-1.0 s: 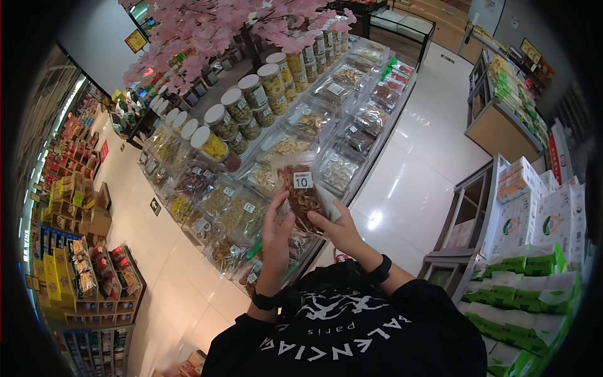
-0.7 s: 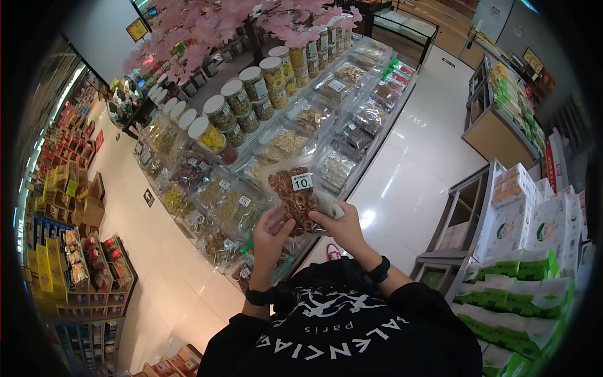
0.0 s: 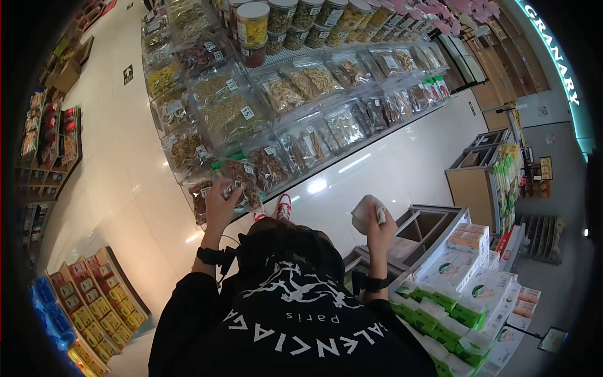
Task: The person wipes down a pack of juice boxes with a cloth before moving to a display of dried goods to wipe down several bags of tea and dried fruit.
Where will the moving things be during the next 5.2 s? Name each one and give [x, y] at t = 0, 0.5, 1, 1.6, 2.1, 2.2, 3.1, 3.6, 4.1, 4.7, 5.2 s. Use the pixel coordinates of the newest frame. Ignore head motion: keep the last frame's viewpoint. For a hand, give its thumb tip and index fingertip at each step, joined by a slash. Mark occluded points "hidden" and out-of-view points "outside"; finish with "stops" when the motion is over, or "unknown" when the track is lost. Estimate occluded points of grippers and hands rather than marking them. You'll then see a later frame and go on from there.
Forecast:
clear bag of reddish-brown dried fruit slices: [241, 182] [260, 171] [270, 166] stops
white cloth: [367, 214] [365, 223] [407, 217] [423, 195] [421, 151] [418, 145] [432, 146] [448, 137] [435, 117] [442, 130] [435, 131]
clear bag of tan dried root sticks: [306, 147] [306, 147] [306, 147] [306, 147] [304, 143] [308, 143] [407, 126] [425, 126] [423, 128] [426, 122] [431, 134]
left hand: [241, 190]/[231, 182] [253, 186]/[247, 175] [269, 182]/[261, 167] [317, 162]/[302, 148] [309, 152]/[306, 156] [310, 147]/[308, 152] [421, 147]/[406, 128] [428, 142]/[424, 129] [439, 146]/[416, 123] [448, 142]/[428, 120] [446, 157]/[430, 124]
right hand: [372, 206]/[373, 207] [371, 217]/[373, 220] [413, 212]/[412, 214] [428, 192]/[426, 193] [424, 147]/[423, 148] [421, 141]/[420, 142] [437, 160]/[437, 152] [450, 156]/[451, 140] [438, 123]/[432, 113] [441, 137]/[437, 123] [431, 150]/[435, 136]

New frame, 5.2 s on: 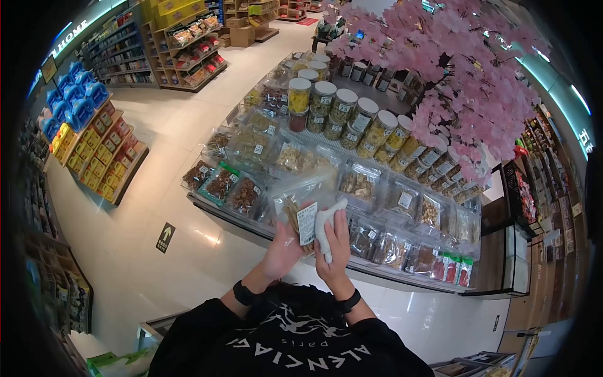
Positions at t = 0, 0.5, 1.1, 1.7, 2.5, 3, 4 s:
white cloth: [327, 226] [326, 215] [325, 227] [302, 266] [379, 290] [369, 271] [361, 235]
clear bag of tan dried root sticks: [301, 209] [303, 216] [305, 250] [292, 258] [345, 282] [306, 228] [279, 202]
left hand: [276, 218]/[310, 202] [281, 227]/[304, 205] [289, 245]/[308, 228] [271, 261]/[287, 237] [344, 300]/[332, 258] [301, 235]/[295, 217] [274, 214]/[276, 199]
right hand: [314, 244]/[318, 226] [317, 242]/[317, 214] [311, 254]/[316, 222] [298, 287]/[301, 256] [368, 290]/[376, 276] [369, 268]/[375, 263] [363, 229]/[369, 231]

